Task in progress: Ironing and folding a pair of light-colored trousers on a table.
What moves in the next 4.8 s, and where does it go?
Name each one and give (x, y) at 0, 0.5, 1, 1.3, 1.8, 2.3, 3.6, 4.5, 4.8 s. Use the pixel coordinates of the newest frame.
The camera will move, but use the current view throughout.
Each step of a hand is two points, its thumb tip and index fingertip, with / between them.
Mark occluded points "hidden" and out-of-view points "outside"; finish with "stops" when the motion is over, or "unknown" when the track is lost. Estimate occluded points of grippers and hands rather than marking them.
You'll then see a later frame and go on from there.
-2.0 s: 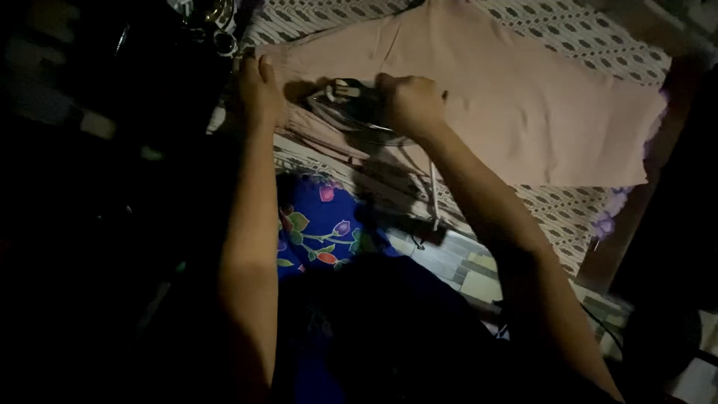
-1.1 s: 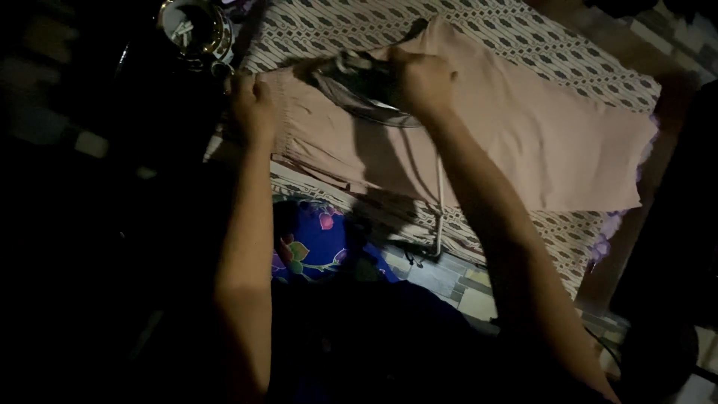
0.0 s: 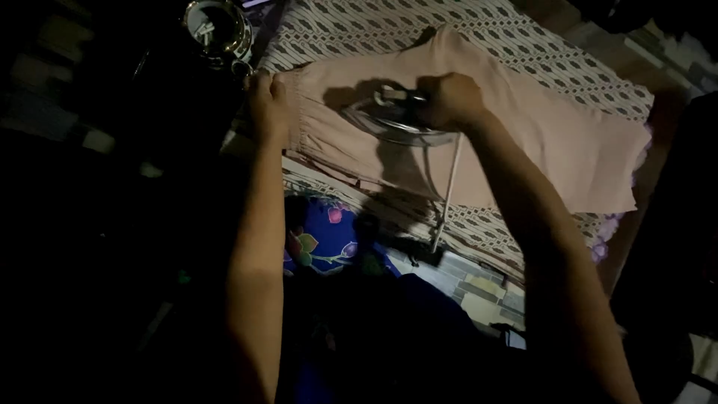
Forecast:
black and silver clothes iron: (397, 112) (405, 120) (388, 118) (414, 79) (409, 96) (385, 93) (389, 91) (406, 83) (353, 72)
right hand: (413, 105)/(424, 95) (421, 112)/(433, 103) (400, 110)/(421, 103) (439, 65)/(445, 69) (428, 79)/(440, 83) (397, 77)/(409, 73) (404, 78)/(415, 67) (416, 62)/(435, 67) (370, 56)/(377, 52)

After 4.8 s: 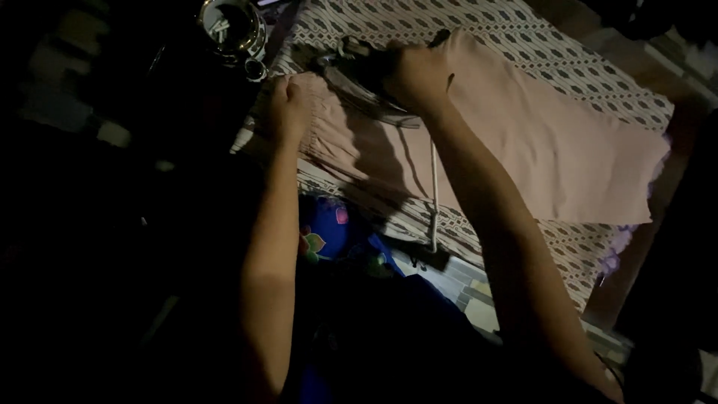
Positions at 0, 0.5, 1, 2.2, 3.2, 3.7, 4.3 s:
black and silver clothes iron: (370, 79) (440, 122) (376, 111) (464, 174) (479, 102) (462, 104) (463, 104)
left hand: (292, 81)/(289, 74) (293, 77)/(293, 69) (287, 88)/(279, 93) (309, 107)/(299, 108) (364, 129)/(356, 92) (415, 138)/(410, 120) (416, 145)/(411, 131)
right hand: (388, 64)/(395, 59) (451, 110)/(470, 102) (381, 100)/(398, 88) (481, 174)/(490, 159) (487, 91)/(504, 86) (471, 101)/(488, 81) (470, 97)/(486, 87)

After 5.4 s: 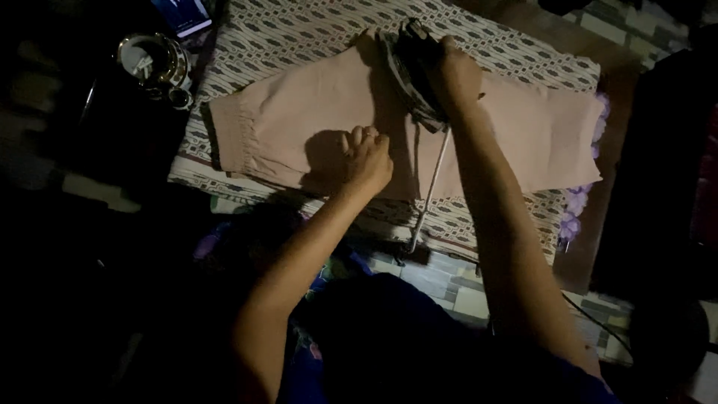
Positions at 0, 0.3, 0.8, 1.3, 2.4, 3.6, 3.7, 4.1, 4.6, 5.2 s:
black and silver clothes iron: (416, 71) (408, 60) (448, 124) (456, 83) (408, 75) (398, 54) (397, 72) (359, 88) (369, 88) (350, 115)
left hand: (385, 157)/(382, 140) (379, 161)/(374, 146) (405, 167)/(402, 156) (396, 179)/(393, 165) (404, 182)/(407, 172) (382, 173)/(385, 165) (371, 170)/(372, 160) (330, 138)/(327, 126) (260, 106)/(239, 100) (328, 155)/(313, 131)
right hand: (425, 52)/(444, 49) (422, 35)/(436, 36) (459, 114)/(477, 110) (469, 61)/(486, 60) (425, 53)/(436, 45) (414, 28)/(424, 25) (405, 51)/(421, 47) (359, 81)/(374, 65) (375, 70)/(392, 58) (351, 102)/(364, 90)

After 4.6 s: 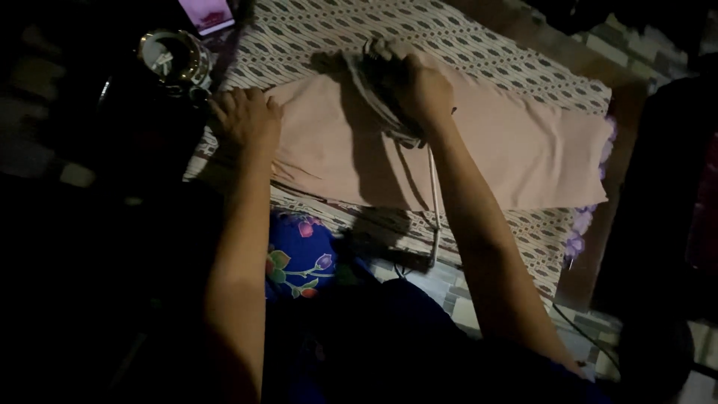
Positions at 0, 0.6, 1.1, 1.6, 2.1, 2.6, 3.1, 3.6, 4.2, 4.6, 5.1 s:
black and silver clothes iron: (383, 90) (361, 115) (470, 161) (418, 170) (498, 162) (527, 162) (417, 134) (517, 154) (490, 142) (435, 100) (415, 80)
light pink trousers: (415, 139) (415, 139) (415, 139) (415, 139) (415, 139) (443, 125) (391, 109) (402, 122) (387, 132) stops
left hand: (273, 100)/(252, 93) (336, 153)/(323, 129) (345, 178)/(344, 168) (354, 187)/(350, 186) (363, 177)/(368, 175) (371, 145)/(376, 141) (289, 110)/(289, 108) (369, 170)/(346, 159) (410, 188)/(412, 168) (401, 196)/(404, 178) (383, 187)/(385, 172)
right hand: (390, 73)/(408, 62) (364, 102)/(377, 92) (478, 145)/(494, 145) (429, 167)/(438, 153) (510, 154)/(522, 145) (538, 154)/(552, 153) (425, 127)/(436, 112) (524, 144)/(539, 140) (501, 130)/(517, 118) (441, 92)/(457, 76) (432, 63)/(439, 54)

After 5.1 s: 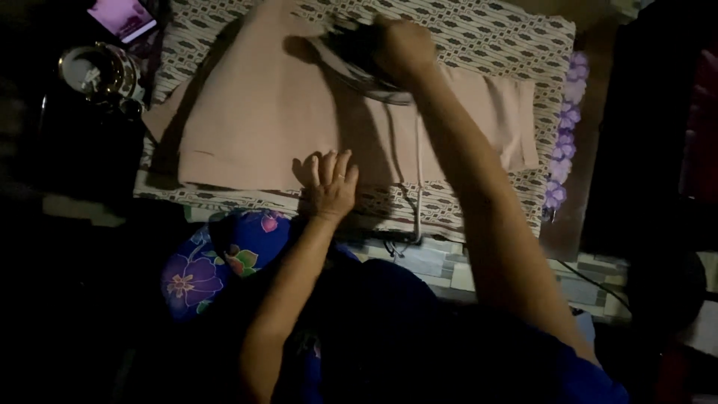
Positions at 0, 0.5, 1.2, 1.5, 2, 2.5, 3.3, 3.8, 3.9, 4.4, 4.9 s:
black and silver clothes iron: (361, 57) (463, 94) (348, 52) (355, 82) (338, 61) (351, 48) (349, 106) (390, 154) (427, 158) (550, 139) (561, 157)
left hand: (350, 174)/(349, 159) (358, 181)/(350, 174) (345, 182)/(343, 174) (346, 181)/(341, 173) (338, 175)/(336, 171) (359, 178)/(352, 170) (345, 186)/(343, 180) (359, 200)/(357, 193) (363, 202)/(362, 193) (420, 202)/(426, 189) (447, 201)/(458, 179)
right hand: (374, 36)/(380, 25) (478, 78)/(489, 74) (363, 35)/(373, 27) (366, 67)/(375, 55) (358, 35)/(364, 34) (371, 31)/(376, 25) (361, 86)/(366, 80) (408, 143)/(413, 139) (446, 149)/(453, 146) (571, 144)/(578, 143) (572, 138)/(592, 143)

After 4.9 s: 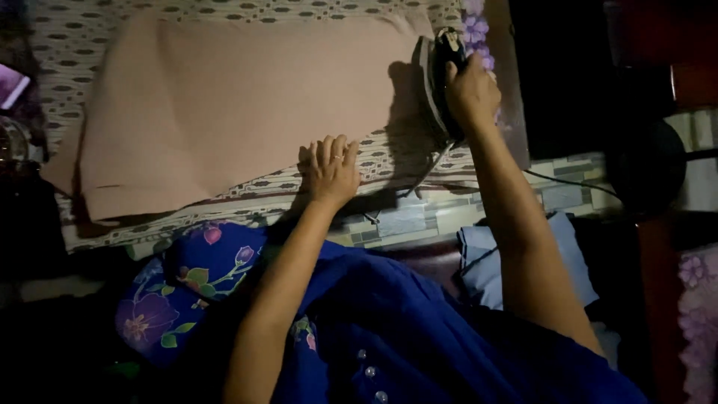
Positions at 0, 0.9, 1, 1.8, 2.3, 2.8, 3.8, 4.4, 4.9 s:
black and silver clothes iron: (447, 85) (431, 80) (426, 68) (398, 68) (337, 103) (410, 61) (345, 98) (311, 81) (384, 56)
left hand: (355, 167)/(354, 142) (369, 163)/(364, 141) (369, 163)/(365, 141) (338, 163)/(336, 151) (316, 168)/(314, 158) (317, 169)/(311, 159) (308, 168)/(302, 154) stops
right hand: (448, 62)/(470, 61) (435, 64)/(455, 64) (432, 50)/(454, 48) (403, 42)/(422, 46) (339, 83)/(355, 73) (413, 34)/(431, 35) (347, 90)/(362, 71) (308, 65)/(324, 52) (384, 31)/(402, 23)

